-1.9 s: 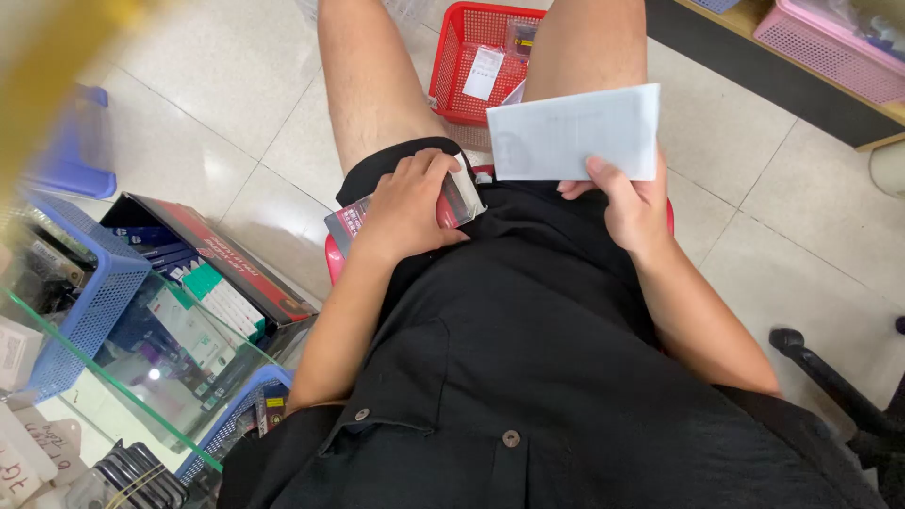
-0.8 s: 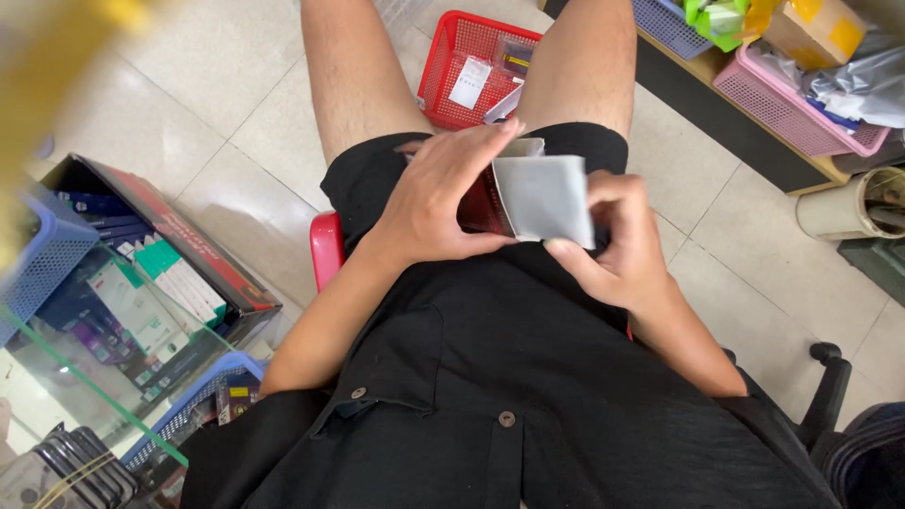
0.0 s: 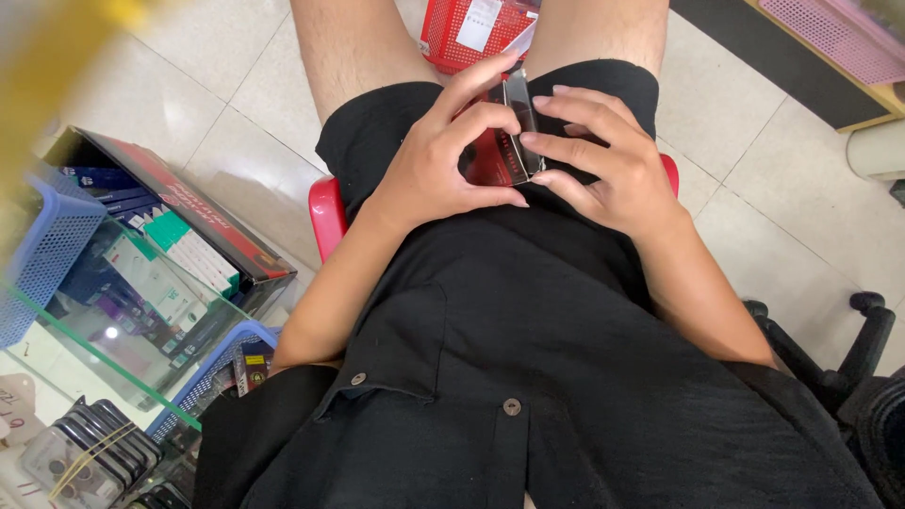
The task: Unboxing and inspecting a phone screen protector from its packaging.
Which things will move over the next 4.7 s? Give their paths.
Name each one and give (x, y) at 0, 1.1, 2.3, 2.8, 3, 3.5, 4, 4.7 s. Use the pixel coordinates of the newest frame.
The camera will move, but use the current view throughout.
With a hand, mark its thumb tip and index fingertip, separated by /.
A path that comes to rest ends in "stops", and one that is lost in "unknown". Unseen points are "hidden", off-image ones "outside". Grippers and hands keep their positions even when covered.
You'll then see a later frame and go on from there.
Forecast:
red and black screen protector box: (498, 141) (477, 73) outside outside outside (425, 2) (425, 2) outside
left hand: (524, 201)/(509, 136) (464, 16)/outside outside outside outside outside outside outside
right hand: (531, 181)/(529, 139) (484, 194)/(525, 38) outside (422, 4)/outside (414, 13)/outside (436, 26)/(451, 6) (410, 22)/outside (422, 33)/outside

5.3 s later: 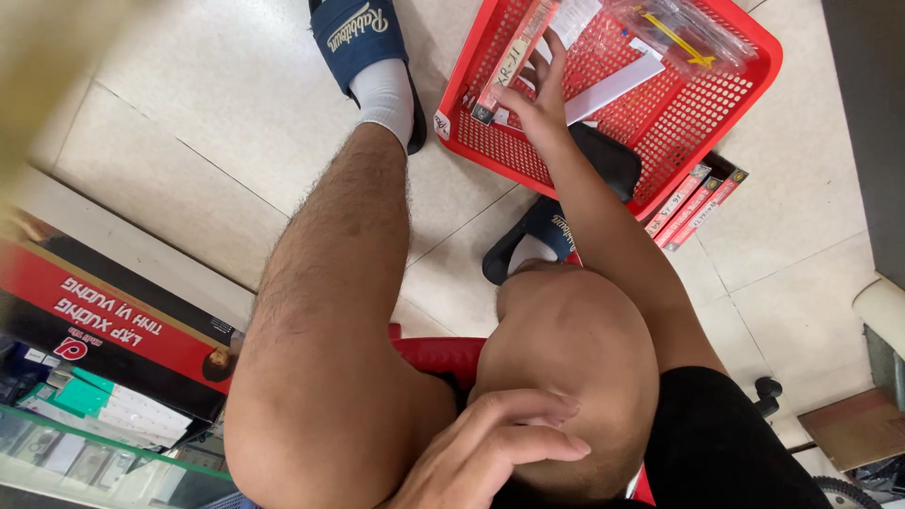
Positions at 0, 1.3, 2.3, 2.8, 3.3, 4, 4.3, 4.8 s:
red and black screen protector box: (513, 59) (544, 73) stops
red and black screen protector box: (689, 206) (725, 193) (759, 226) outside outside outside outside outside
left hand: (543, 487)/(564, 447) (613, 449)/(627, 411) (619, 424)/(637, 391) outside outside outside outside outside
right hand: (496, 91)/(546, 30) (654, 211)/(688, 201) (723, 240)/(749, 233) outside outside outside outside outside

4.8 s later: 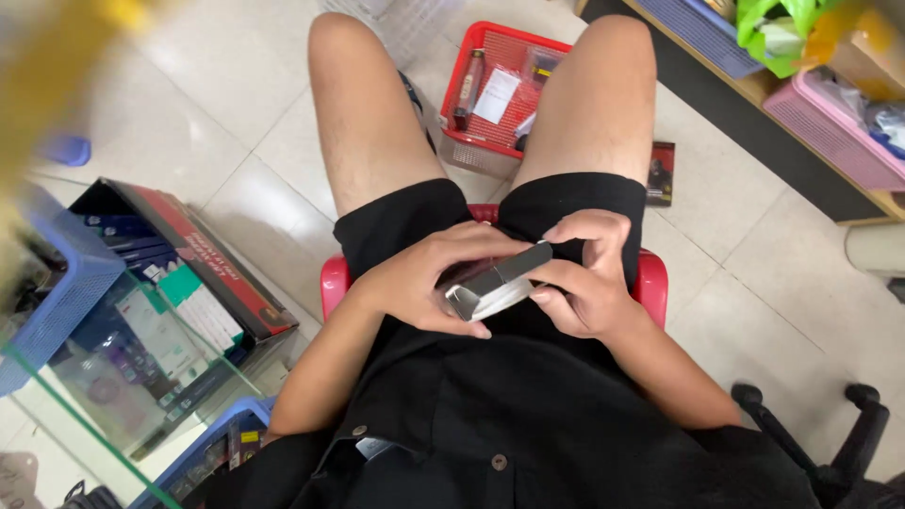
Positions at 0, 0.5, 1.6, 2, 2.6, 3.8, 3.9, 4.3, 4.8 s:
red and black screen protector box: (488, 280) (481, 286) (476, 277) (481, 291) (433, 297) (368, 258) (365, 257) (363, 285) (363, 285)
stack of white protector sleeves: (502, 298) (501, 303) (496, 295) (502, 313) (670, 316) (615, 264) (599, 265) (592, 326) (592, 326)
single white protector sleeve: hidden hidden hidden hidden hidden hidden hidden (509, 328) (499, 303)
left hand: (484, 338)/(525, 249) (477, 336)/(519, 263) (480, 318)/(517, 248) (479, 332)/(518, 272) (430, 347)/(479, 263) (441, 259)/(420, 207) (467, 267)/(456, 215) (447, 371)/(569, 293) (482, 347)/(545, 295)
right hand: (524, 291)/(523, 269) (521, 314)/(521, 292) (521, 294)/(527, 289) (521, 316)/(528, 298) (751, 348)/(788, 244) (712, 250)/(688, 240) (705, 250)/(689, 235) (571, 246)/(601, 249) (530, 299)/(554, 292)

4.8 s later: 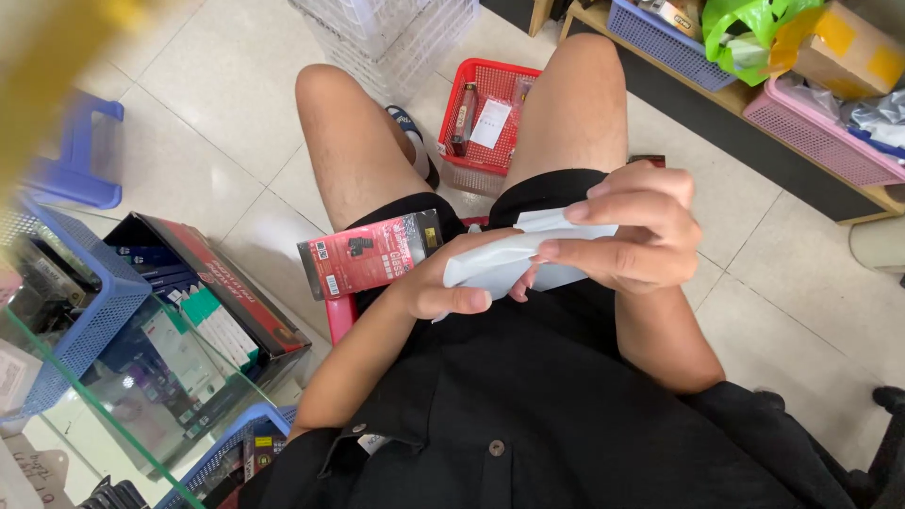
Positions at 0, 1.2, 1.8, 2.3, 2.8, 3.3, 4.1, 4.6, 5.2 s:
single white protector sleeve: (495, 264) (493, 248) (500, 259) (527, 249) (511, 256) (527, 259) (483, 225) (449, 209) (437, 183)
black glass screen protector: hidden hidden hidden hidden hidden hidden (600, 210) (493, 194) (478, 162)
left hand: (483, 307)/(540, 261) (494, 291)/(523, 249) (494, 301)/(524, 239) (481, 297)/(520, 250) (500, 302)/(556, 264) (511, 296)/(548, 247) (477, 250)/(529, 220) (437, 214)/(523, 198) (429, 174)/(488, 163)
right hand: (523, 255)/(542, 243) (531, 247)/(539, 223) (540, 264)/(537, 247) (605, 269)/(623, 237) (565, 235)/(555, 223) (560, 259)/(553, 243) (696, 140)/(694, 148) (520, 272)/(518, 197) (480, 326)/(436, 251)

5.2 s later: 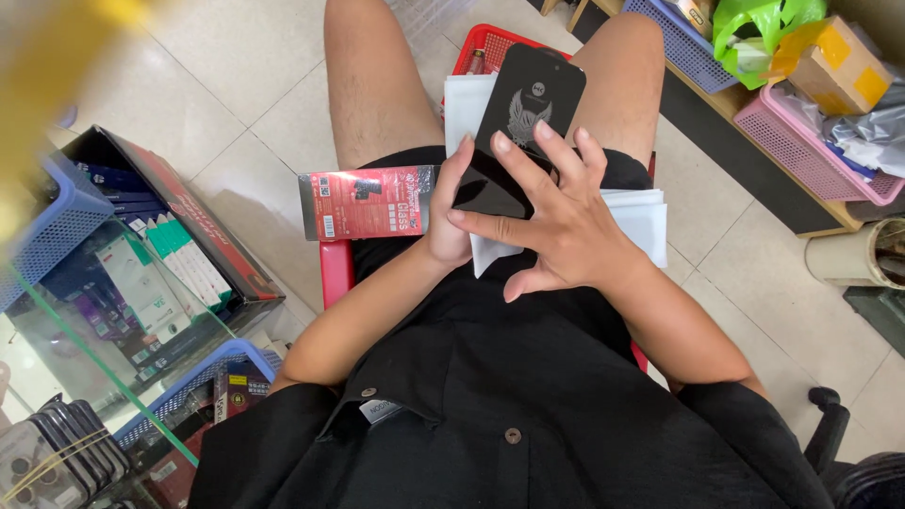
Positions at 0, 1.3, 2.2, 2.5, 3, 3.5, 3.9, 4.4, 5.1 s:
single white protector sleeve: (470, 148) (544, 185) (552, 172) (549, 188) (542, 184) (527, 187) (515, 190) (517, 208) (518, 204)
black glass screen protector: (520, 131) (628, 179) (651, 228) (651, 239) (655, 229) (614, 230) (592, 266) (686, 189) (654, 188)
left hand: (463, 137)/(527, 135) (510, 174)/(550, 163) (541, 182)/(543, 153) (521, 214)/(521, 189) (497, 197)/(499, 176) (530, 191)/(533, 182) (524, 184)/(528, 164) (532, 219)/(525, 197) (528, 217)/(528, 187)
right hand: (501, 301)/(462, 219) (714, 152)/(695, 146) (591, 191)/(593, 174) (594, 214)/(613, 200) (603, 195)/(619, 177) (603, 185)/(644, 157) (579, 290)/(574, 246) (725, 197)/(806, 174) (688, 180)/(771, 170)

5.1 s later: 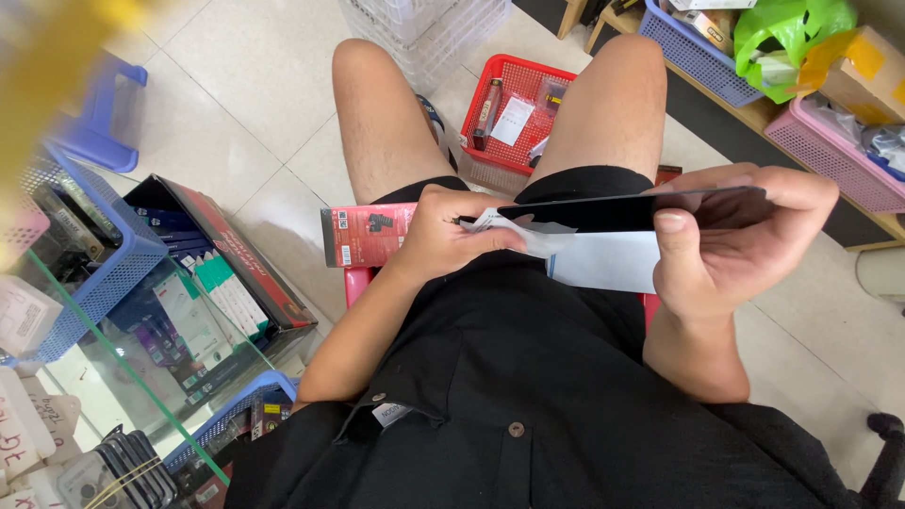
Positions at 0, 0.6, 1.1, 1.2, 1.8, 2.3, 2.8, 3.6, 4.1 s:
red and black screen protector box: (376, 235) (376, 235) (376, 235) (376, 235) (376, 235) (376, 235) (376, 235) (428, 222) (458, 251)
single white protector sleeve: (512, 230) (524, 228) (528, 229) (534, 228) (526, 210) (533, 209) (518, 203) (574, 191) (501, 286)
black glass screen protector: (633, 212) (619, 186) (588, 195) (570, 196) (551, 182) hidden hidden hidden hidden
left hand: (522, 242)/(520, 214) (530, 232)/(525, 210) (526, 225)/(523, 210) (525, 223)/(521, 208) (510, 204)/(507, 197) (525, 206)/(517, 192) (525, 217)/(517, 197) (438, 263)/(445, 174) (444, 270)/(475, 195)
right hand: (664, 203)/(744, 192) (623, 185)/(731, 143) (595, 201)/(671, 171) (578, 206)/(624, 166) (558, 209)/(578, 168) (588, 190)/(575, 175) (545, 229)/(554, 197) (594, 185)/(604, 169) (519, 282)/(509, 269)

